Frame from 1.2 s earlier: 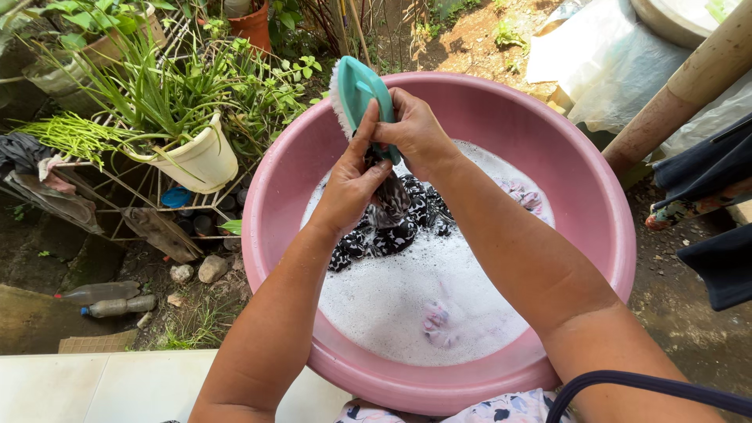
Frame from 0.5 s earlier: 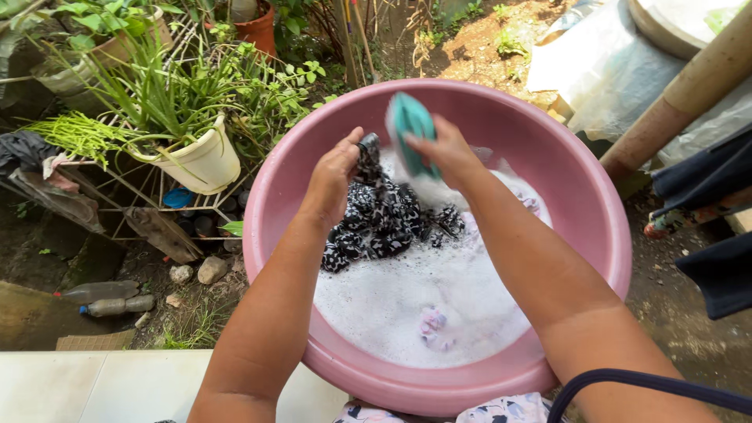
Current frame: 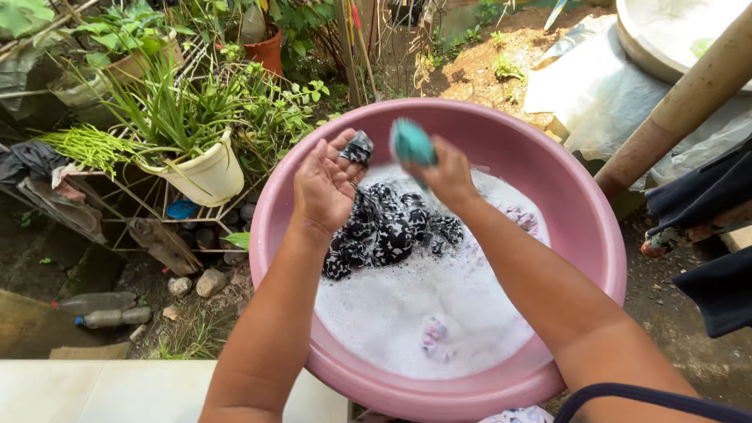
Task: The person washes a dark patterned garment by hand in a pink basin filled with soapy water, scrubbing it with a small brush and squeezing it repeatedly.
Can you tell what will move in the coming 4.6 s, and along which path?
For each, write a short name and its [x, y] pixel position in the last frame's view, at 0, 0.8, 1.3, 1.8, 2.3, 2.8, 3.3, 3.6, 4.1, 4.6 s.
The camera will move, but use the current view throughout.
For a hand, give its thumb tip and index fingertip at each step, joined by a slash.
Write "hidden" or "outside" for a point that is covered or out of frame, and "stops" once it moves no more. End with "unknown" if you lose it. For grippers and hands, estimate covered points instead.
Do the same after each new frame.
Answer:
teal scrub brush: [411, 143] [392, 179] [371, 135] [372, 138] [391, 110] [449, 187] [368, 163] [376, 122] [407, 165] [440, 208]
black and white patterned garment: [378, 221] [369, 225] [380, 222] [378, 224] [393, 220] [379, 227] [371, 225] [379, 223] [386, 217] [390, 210]
left hand: [320, 144]/[351, 135] [307, 134]/[342, 127] [358, 151]/[345, 112] [363, 160]/[346, 113] [408, 191]/[374, 117] [354, 166]/[360, 144] [333, 158]/[337, 136] [343, 159]/[352, 138] [361, 165]/[365, 129] [367, 169]/[378, 165]
right hand: [398, 172]/[406, 155] [385, 197]/[395, 173] [364, 173]/[374, 154] [363, 176]/[381, 156] [386, 144]/[398, 135] [444, 202]/[445, 190] [365, 192]/[369, 171] [368, 157]/[378, 147] [408, 170]/[414, 142] [415, 137]/[413, 143]

